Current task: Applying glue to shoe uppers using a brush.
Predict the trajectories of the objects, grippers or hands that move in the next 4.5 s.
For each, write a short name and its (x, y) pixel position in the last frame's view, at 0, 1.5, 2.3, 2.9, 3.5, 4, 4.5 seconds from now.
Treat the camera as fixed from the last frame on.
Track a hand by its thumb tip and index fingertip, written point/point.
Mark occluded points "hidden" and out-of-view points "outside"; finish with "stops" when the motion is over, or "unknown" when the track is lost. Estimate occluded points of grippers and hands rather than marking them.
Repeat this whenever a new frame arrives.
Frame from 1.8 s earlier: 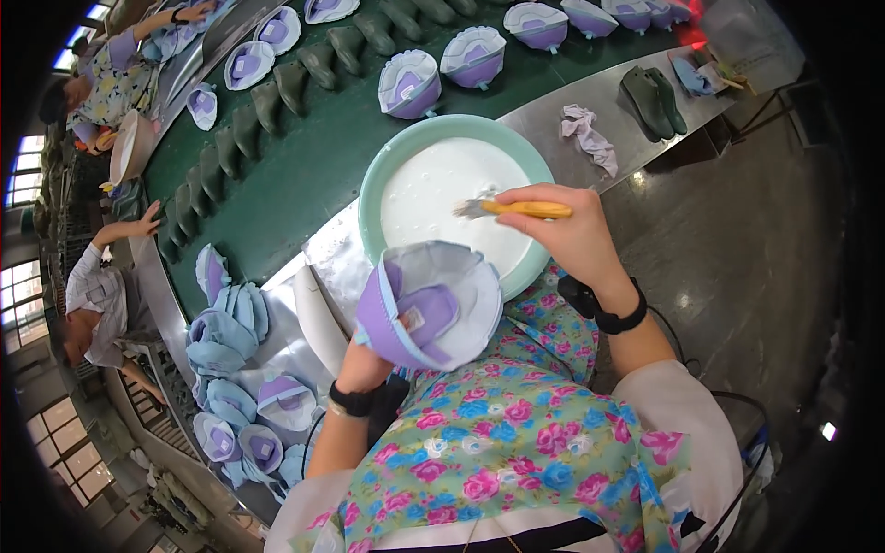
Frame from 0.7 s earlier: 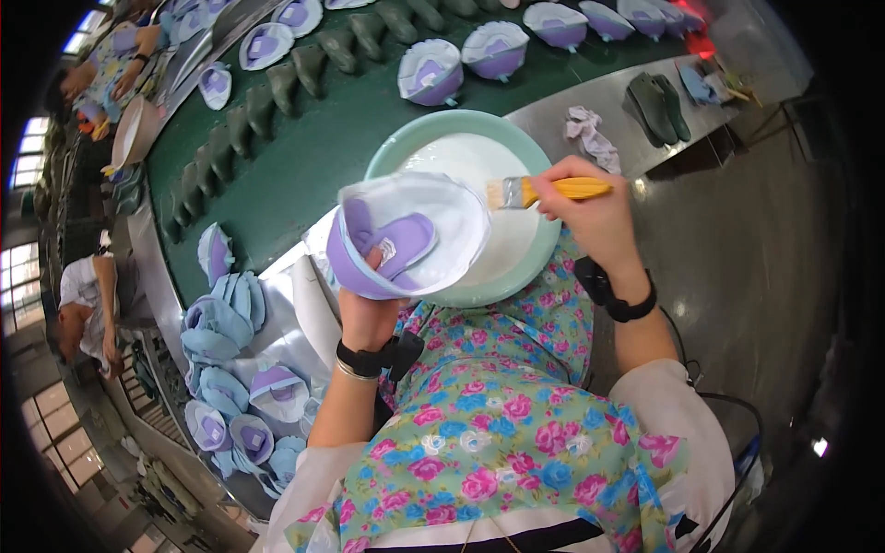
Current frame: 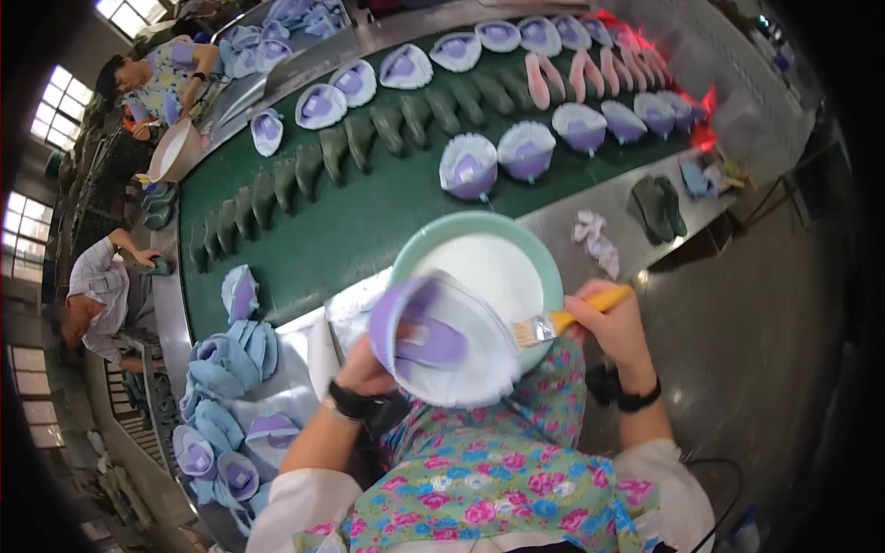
yellow-handled glue brush: (567, 318) (454, 381) (493, 313) (483, 330) (501, 306) (488, 314) (524, 323)
purple and blue shoe upper: (442, 340) (423, 190) stops
purple and blue shoe upper: (239, 293) (397, 319) (405, 381) (400, 354) (383, 340) (456, 379) (353, 221)
left hand: (401, 318)/(419, 308) (376, 371)/(344, 312) (381, 386)/(381, 369) (384, 366)/(375, 341) (348, 351)/(359, 350) (432, 365)/(445, 376) (342, 234)/(338, 222)
right hand: (573, 299)/(576, 307) (430, 404)/(417, 359) (486, 318)/(490, 308) (474, 331)/(479, 328) (492, 309)/(496, 304) (489, 317)/(487, 315) (531, 307)/(529, 316)

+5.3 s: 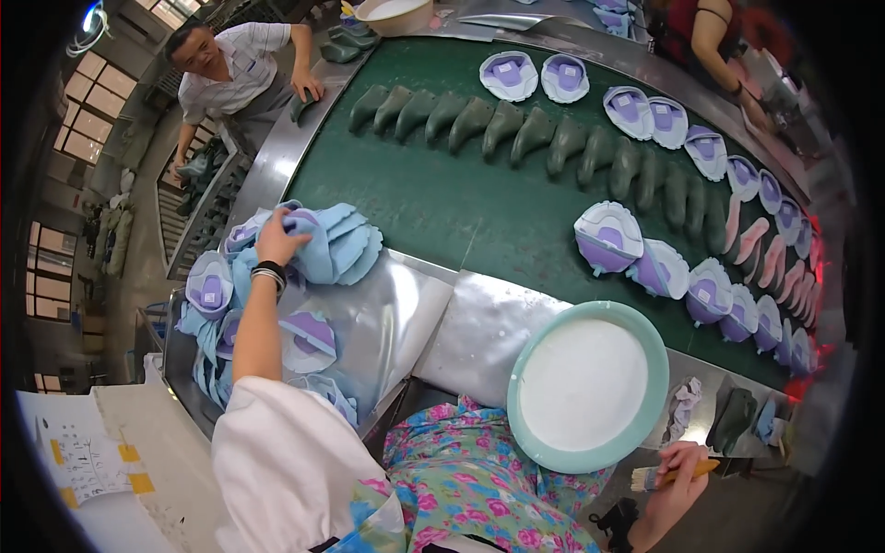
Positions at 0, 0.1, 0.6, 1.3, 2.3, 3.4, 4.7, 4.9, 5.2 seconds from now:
yellow-handled glue brush: (672, 474) (672, 486) (605, 508) (614, 476) (609, 428) (569, 474) (654, 442) (647, 433) (637, 448)
purple and blue shoe upper: (293, 232) (286, 221) (584, 430) (463, 466) (527, 412) (502, 420) (585, 221) stops
purple and blue shoe upper: hidden hidden hidden hidden hidden hidden (309, 194) (313, 191) (343, 145)
purple and blue shoe upper: hidden hidden hidden hidden hidden hidden (349, 180) (355, 179) (421, 128)
left hand: (310, 239)/(289, 215) (284, 212)/(257, 198) (539, 453)/(560, 504) (456, 452)/(474, 431) (505, 408)/(516, 387) (494, 397)/(509, 401) (400, 196)/(410, 172) (357, 176)/(351, 176) (336, 147)/(333, 148)
right hand: (700, 450)/(680, 467) (696, 458)/(678, 474) (565, 506)/(593, 469) (611, 461)/(617, 455) (605, 434)/(611, 426) (567, 476)/(574, 463) (678, 406)/(660, 415) (667, 397)/(650, 409) (662, 412)/(641, 427)

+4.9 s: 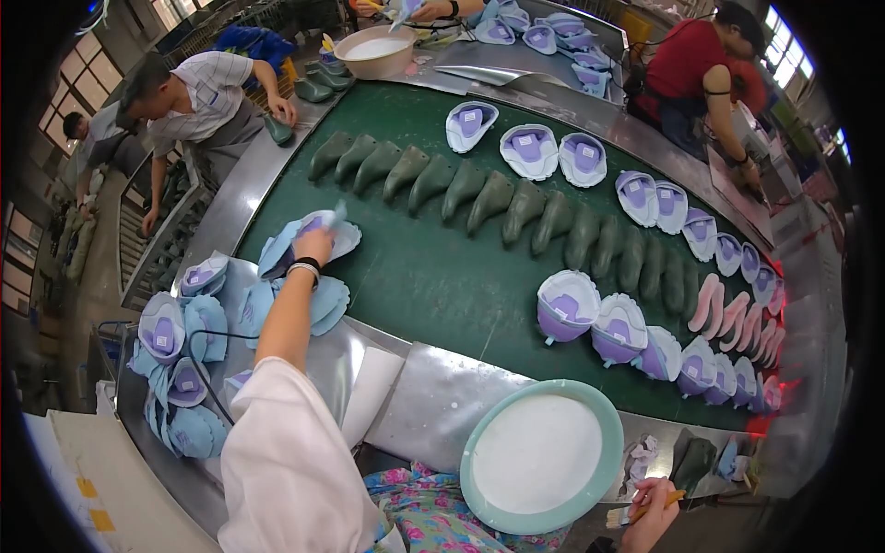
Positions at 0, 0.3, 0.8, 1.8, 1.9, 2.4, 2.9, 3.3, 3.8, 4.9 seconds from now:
yellow-handled glue brush: (643, 509) (634, 522) (607, 525) (560, 493) (547, 483) (553, 500) (540, 546) (590, 514) (549, 516) (584, 490)
purple and blue shoe upper: (283, 246) (325, 200) (584, 497) (421, 546) (435, 526) (484, 506) (504, 475) (485, 480) (481, 529) (516, 309)
purple and blue shoe upper: (329, 235) (409, 188) (455, 209) (455, 209) (455, 209) (455, 209) (455, 209) (455, 209) (455, 209) (453, 196)
left hand: (332, 233)/(325, 231) (316, 200)/(311, 199) (499, 380)/(534, 364) (397, 528)/(420, 508) (403, 501)/(418, 482) (444, 469)/(461, 457) (451, 456)/(463, 419) (449, 431)/(457, 425) (467, 498)/(485, 495) (468, 209)/(471, 189)
right hand: (661, 478)/(645, 489) (657, 491)/(637, 505) (570, 531)/(609, 470) (559, 489)/(558, 488) (544, 482)/(549, 478) (549, 509)/(557, 497) (538, 539)/(536, 541) (587, 511)/(591, 511) (535, 527)/(539, 517) (607, 472)/(586, 481)

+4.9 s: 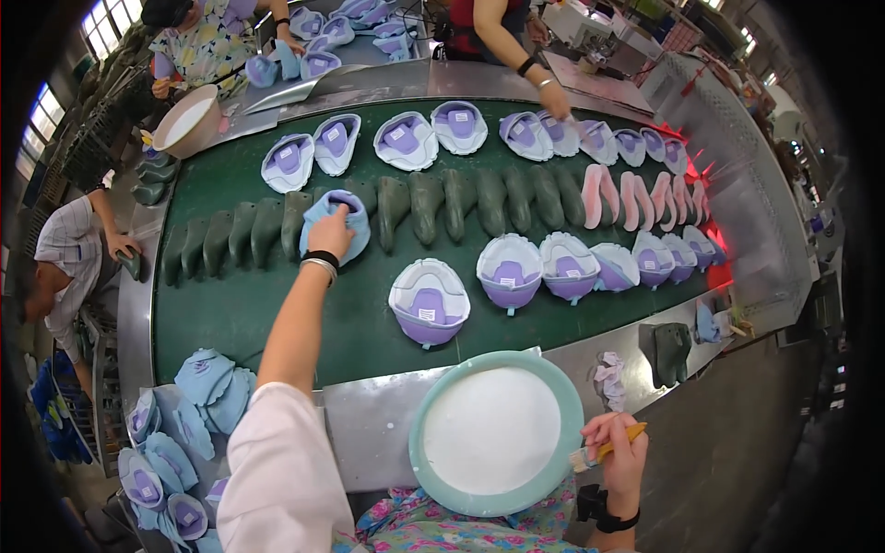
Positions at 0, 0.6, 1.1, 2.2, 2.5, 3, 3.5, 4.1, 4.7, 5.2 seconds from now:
yellow-handled glue brush: (606, 447) (568, 540) (560, 480) (519, 513) (521, 526) (477, 537) (560, 483) (557, 467) (469, 527) outside
purple and blue shoe upper: (336, 227) (542, 539) outside (433, 491) (428, 482) (462, 540) (352, 354) (397, 291) stops
purple and blue shoe upper: (205, 375) (205, 375) (205, 375) (205, 375) (205, 375) (205, 375) (205, 375) (210, 379) (292, 504) (390, 546)
left hand: (358, 230)/(352, 210) (452, 527)/(468, 520) outside/(423, 540) (402, 493)/(401, 466) (393, 483)/(394, 462) (432, 507)/(447, 512) (333, 363)/(340, 354) (235, 382)/(219, 347) (293, 462)/(265, 432) (384, 521)/(369, 470)
right hand: (618, 420)/(603, 438) outside/(517, 522) (552, 474)/(556, 467) (519, 507)/(523, 508) (515, 524)/(521, 522) (480, 547)/(476, 537) (567, 475)/(567, 480) (562, 440)/(550, 454) (464, 520)/(446, 489) outside/(413, 544)

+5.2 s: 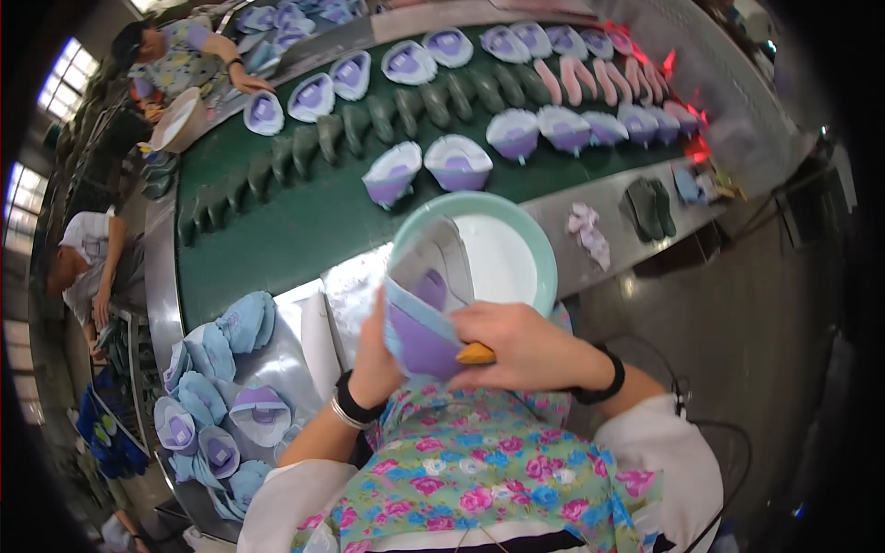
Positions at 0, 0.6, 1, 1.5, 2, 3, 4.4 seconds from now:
yellow-handled glue brush: (474, 354) (503, 287) (477, 283) (504, 322) (491, 280) (504, 277) (317, 367)
purple and blue shoe upper: (429, 304) (429, 396) (440, 333) (417, 294) (402, 324) (332, 194) (332, 194)
purple and blue shoe upper: (246, 321) (246, 321) (246, 321) (246, 321) (246, 321) (246, 321) (345, 286)
left hand: (422, 334)/(397, 280) (401, 408)/(415, 377) (402, 343)/(411, 322) (393, 316)/(381, 287) (377, 319)/(389, 305) (343, 236)/(337, 225) (264, 316)/(268, 295)
right hand: (468, 369)/(456, 334) (496, 290)/(500, 285) (483, 291)/(479, 274) (493, 313)/(500, 321) (483, 293)/(481, 279) (512, 258)/(511, 268) (310, 363)/(299, 342)

